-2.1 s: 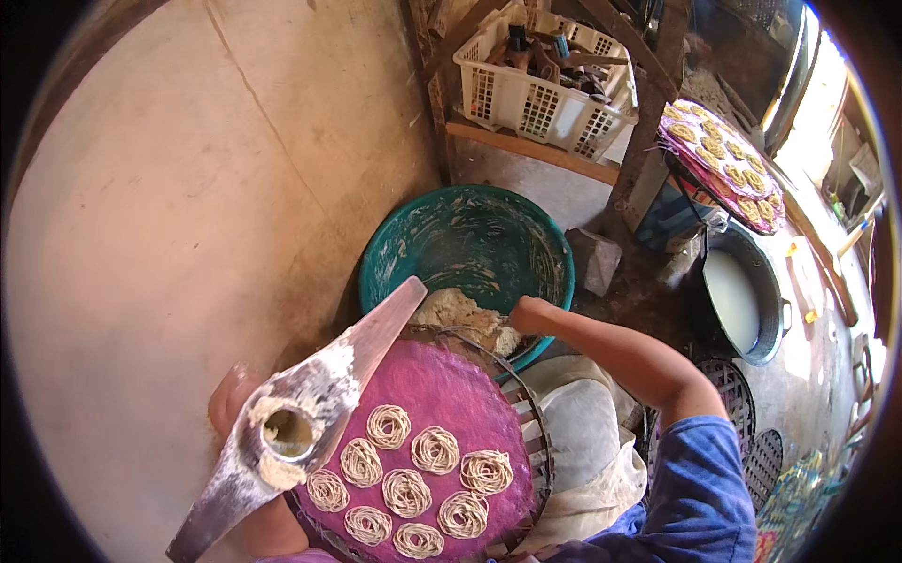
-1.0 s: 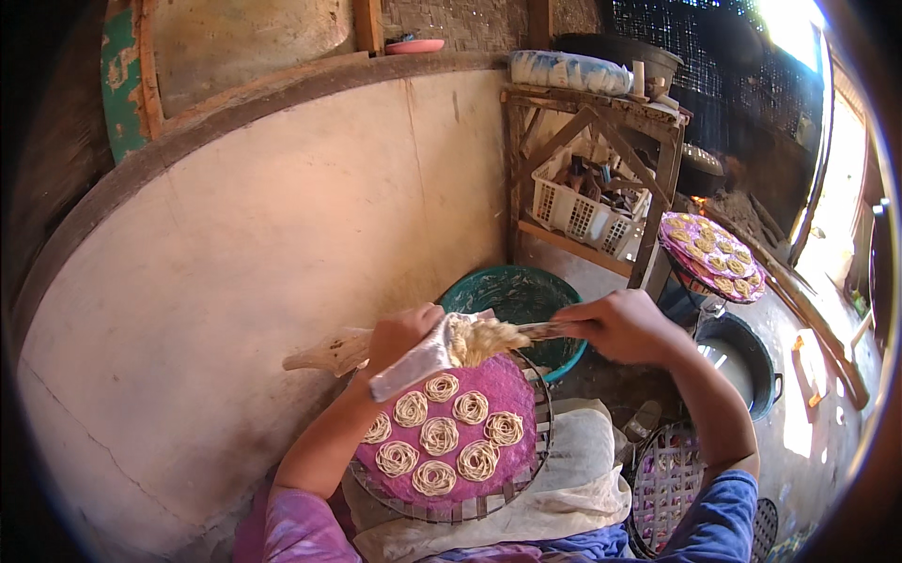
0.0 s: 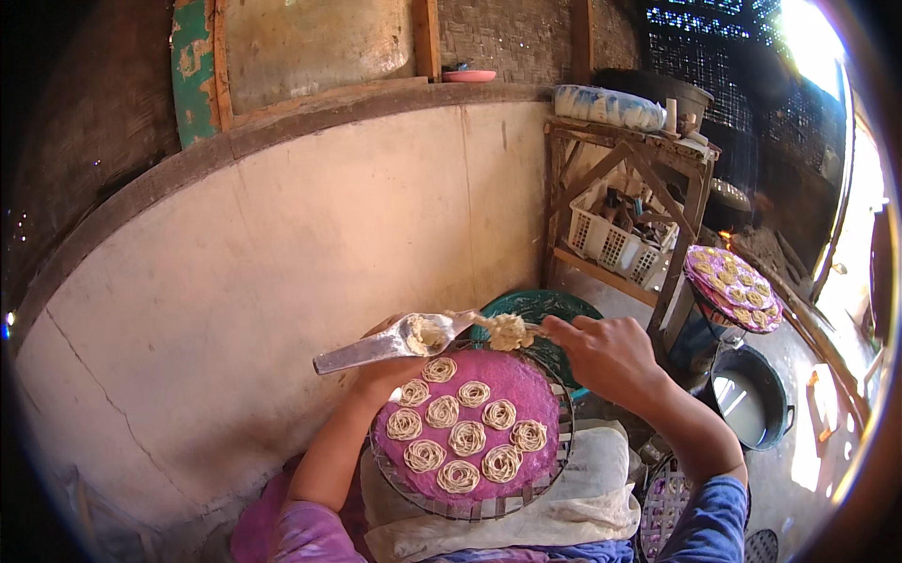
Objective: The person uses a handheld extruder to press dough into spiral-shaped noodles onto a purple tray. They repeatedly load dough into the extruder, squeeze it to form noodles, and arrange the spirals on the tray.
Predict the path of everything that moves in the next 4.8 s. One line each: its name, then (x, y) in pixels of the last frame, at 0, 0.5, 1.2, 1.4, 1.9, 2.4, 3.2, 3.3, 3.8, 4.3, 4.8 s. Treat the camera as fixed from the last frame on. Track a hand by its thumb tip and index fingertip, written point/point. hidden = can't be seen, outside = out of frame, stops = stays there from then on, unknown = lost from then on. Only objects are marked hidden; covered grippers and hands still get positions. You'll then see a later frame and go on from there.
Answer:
extruder body with brass barrel and dark handles: (421, 335) (426, 340) (441, 310) (438, 306) (333, 296) (463, 403) (545, 457) (606, 437) (686, 397) (589, 436) (520, 418)
wooden T-shaped plunger: hidden hidden hidden hidden (440, 365) (561, 384) (604, 447) (650, 430) (716, 399) (644, 427) (554, 386)
dough-covered spatula: (519, 331) (516, 356) (482, 344) (508, 331) hidden hidden (570, 386) (570, 386) (570, 386) (570, 386) hidden
left hand: (433, 336)/(428, 323) (443, 352)/(435, 333) (451, 314)/(442, 304) (442, 310)/(430, 301) (360, 294)/(359, 295) (484, 422)/(481, 393) (461, 472)/(448, 428) (409, 454)/(367, 426) (390, 473)/(374, 446) (450, 344)/(442, 309) (432, 309)/(483, 305)
right hand: (570, 353)/(550, 330) (561, 369)/(545, 343) (509, 381)/(501, 361) (538, 366)/(525, 362) (519, 365)/(492, 379) (560, 404)/(564, 342) (614, 496)/(547, 494) (652, 485)/(571, 484) (700, 460)/(623, 440) (656, 483)/(582, 472) (598, 395)/(559, 445)

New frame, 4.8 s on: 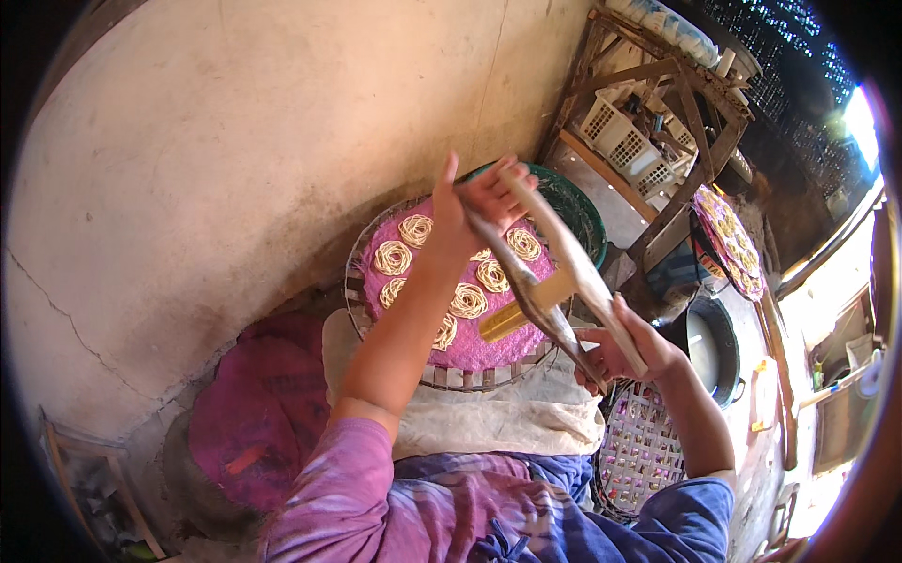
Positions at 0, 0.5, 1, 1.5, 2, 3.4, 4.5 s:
extruder body with brass barrel and dark handles: (533, 301) (517, 311) (516, 314) (546, 285) (544, 276) (551, 249) (257, 418)
wooden T-shaped plunger: (578, 273) (538, 280) (535, 290) (561, 262) (561, 252) (564, 235) (275, 422)
left hand: (447, 150)/(512, 158) (402, 190)/(442, 194) (417, 202)/(452, 211) (454, 174)/(481, 183) (452, 164)/(475, 174) (468, 155)/(482, 165) (246, 319)/(265, 355)
right hand: (620, 296)/(562, 341) (587, 295)/(559, 334) (581, 313)/(565, 351) (601, 277)/(589, 326) (605, 268)/(605, 327) (603, 241)/(603, 293) (554, 270)/(553, 267)

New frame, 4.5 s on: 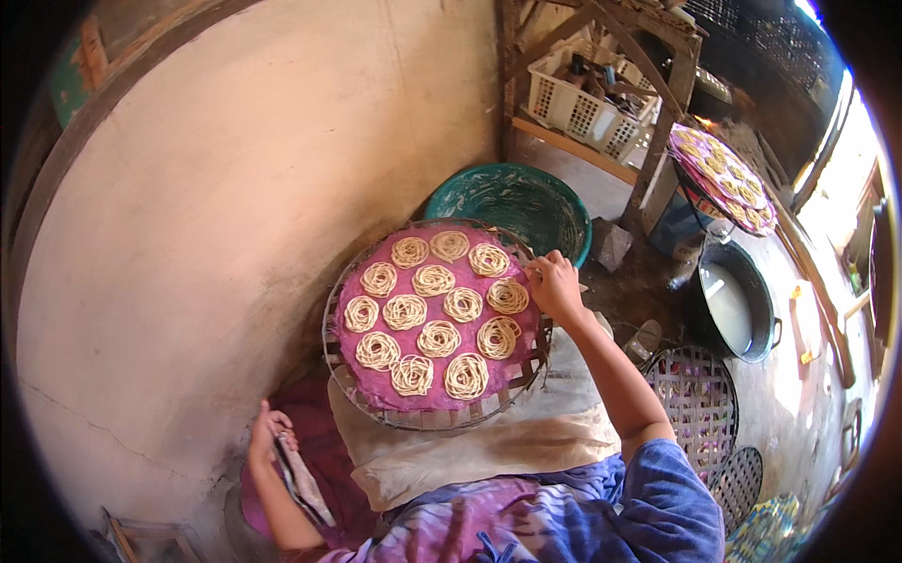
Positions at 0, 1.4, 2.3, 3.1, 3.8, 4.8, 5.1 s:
round pink mesh liner with many noodle spirals: (437, 317) (441, 306) (706, 413) (687, 421) stops
small green plastic cup: hidden hidden (660, 541) (660, 541) (646, 550) (723, 381) (682, 354)
small blue plastic cup: hidden hidden (697, 504) (671, 514) (650, 541) (731, 381) (690, 353)
left hand: (257, 397)/(283, 425) (352, 355)/(342, 353) (669, 391)/(666, 385) (632, 407)/(633, 398) (598, 478)/(609, 473) (600, 475)/(605, 471) (629, 445)/(640, 437)
right hand: (533, 274)/(532, 271) (514, 250)/(511, 250) (756, 421)/(754, 421) (679, 512)/(680, 507) (657, 542)/(658, 537) (729, 391)/(730, 390) (690, 360)/(693, 354)

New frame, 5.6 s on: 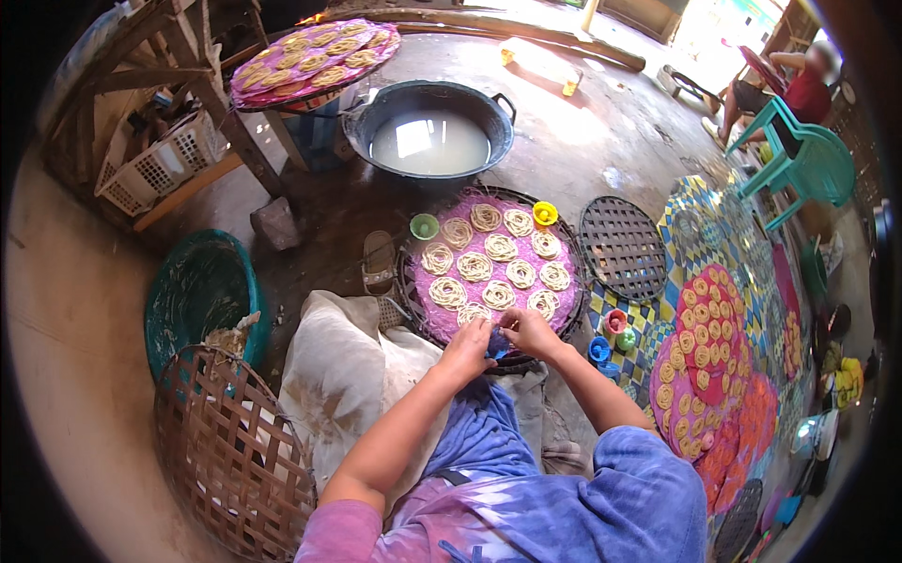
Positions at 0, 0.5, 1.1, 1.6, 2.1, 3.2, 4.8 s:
large brown woven bamboo tray: (234, 453) (234, 453) (234, 453) (234, 453) (231, 463) (205, 454) (494, 272)
small dark woven bamboo tray: (623, 249) (622, 250) (624, 248) (710, 242) (718, 145) hidden (220, 461)
left hand: (493, 362)/(494, 323) (493, 371)/(501, 330) (494, 370)/(496, 329) (485, 364)/(471, 327) (239, 468)/(222, 467) (277, 462)/(253, 466) (345, 419)/(313, 385)
right hand: (503, 332)/(502, 324) (613, 283)/(611, 288) (627, 281)/(615, 286) (689, 266)/(690, 271) (719, 187)/(722, 188) (335, 389)/(291, 366) (546, 299)/(546, 267)

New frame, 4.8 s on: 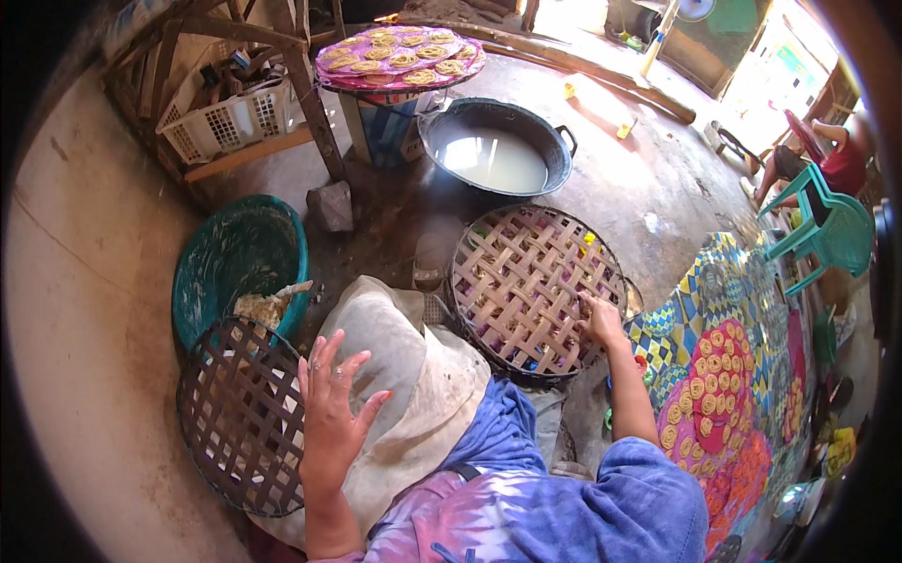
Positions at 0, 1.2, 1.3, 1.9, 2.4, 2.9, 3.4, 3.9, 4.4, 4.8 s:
extruder body with brass barrel and dark handles: hidden outside outside (227, 536) (239, 249) (345, 181) (295, 250) (197, 497) (215, 492) (216, 496)
wooden T-shaped plunger: hidden (329, 545) (329, 544) (242, 527) (258, 232) (377, 169) (315, 226) (180, 473) (194, 476) (198, 479)
large brown woven bamboo tray: (537, 290) (409, 427) stops
small dark woven bamboo tray: (247, 417) (237, 441) stops
round pink mesh liner with red stripe: hidden outside outside outside outside (204, 412) (242, 418) stops
left hand: (388, 396)/(364, 357) (339, 554)/(323, 557) (340, 553)/(321, 557) outside outside (269, 419)/(257, 395) (309, 436)/(290, 414) (118, 516)/(129, 508) (158, 520)/(167, 516) (155, 521)/(168, 521)
right hand: (578, 324)/(582, 294) (323, 363)/(323, 346) (322, 356)/(316, 336) outside/(285, 542) (291, 342)/(292, 289) (377, 282)/(381, 232) (348, 342)/(351, 310) (189, 431)/(240, 460) (183, 453)/(234, 457) (188, 454)/(240, 455)

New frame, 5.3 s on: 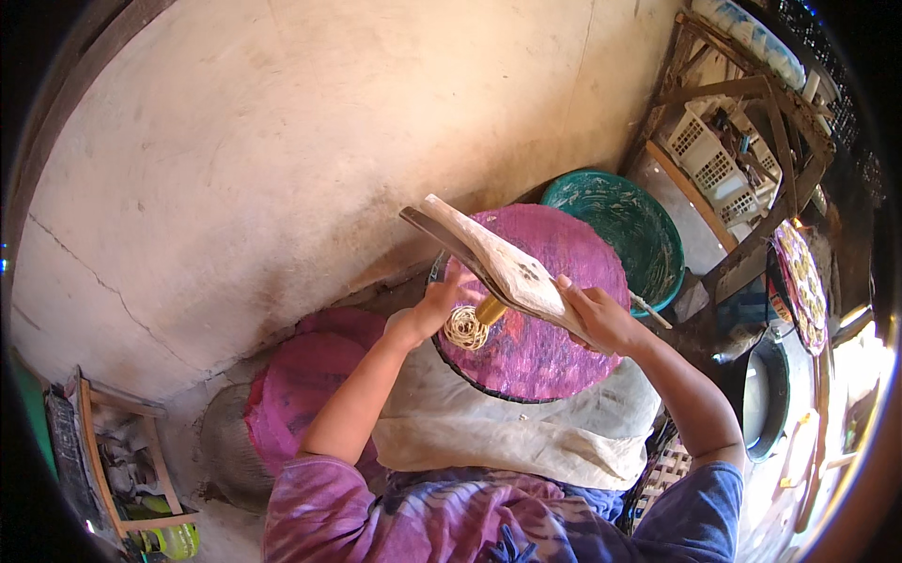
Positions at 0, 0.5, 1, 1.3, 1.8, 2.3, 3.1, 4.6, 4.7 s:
extruder body with brass barrel and dark handles: (500, 297) (503, 288) (524, 290) (456, 405) (569, 334) (449, 262) (160, 341) (394, 143) (392, 143)
wooden T-shaped plunger: (521, 276) (523, 270) (553, 280) (496, 378) (564, 447) (705, 292) (317, 291) (519, 176) (519, 176)
dough-covered spatula: (641, 304) (641, 304) (641, 304) (641, 304) (641, 304) (641, 304) (641, 304) (613, 269) (609, 267)
small dark woven bamboo tray: (521, 314) (521, 314) (521, 314) (521, 314) (521, 314) (521, 314) (518, 306) (540, 308) (540, 308)
left hand: (460, 259)/(474, 262) (469, 281)/(472, 288) (468, 327)/(457, 290) (527, 408)/(549, 382) (561, 412)/(571, 395) (509, 291)/(515, 259) (186, 311)/(194, 312) (444, 128)/(430, 134) (443, 129)/(430, 135)
right hand: (563, 279)/(561, 328) (564, 277)/(553, 313) (589, 290)/(571, 319) (566, 383)/(560, 362) (558, 442)/(545, 381) (798, 253)/(799, 241) (611, 306)/(609, 289) (612, 312)/(597, 292) (607, 313)/(591, 293)

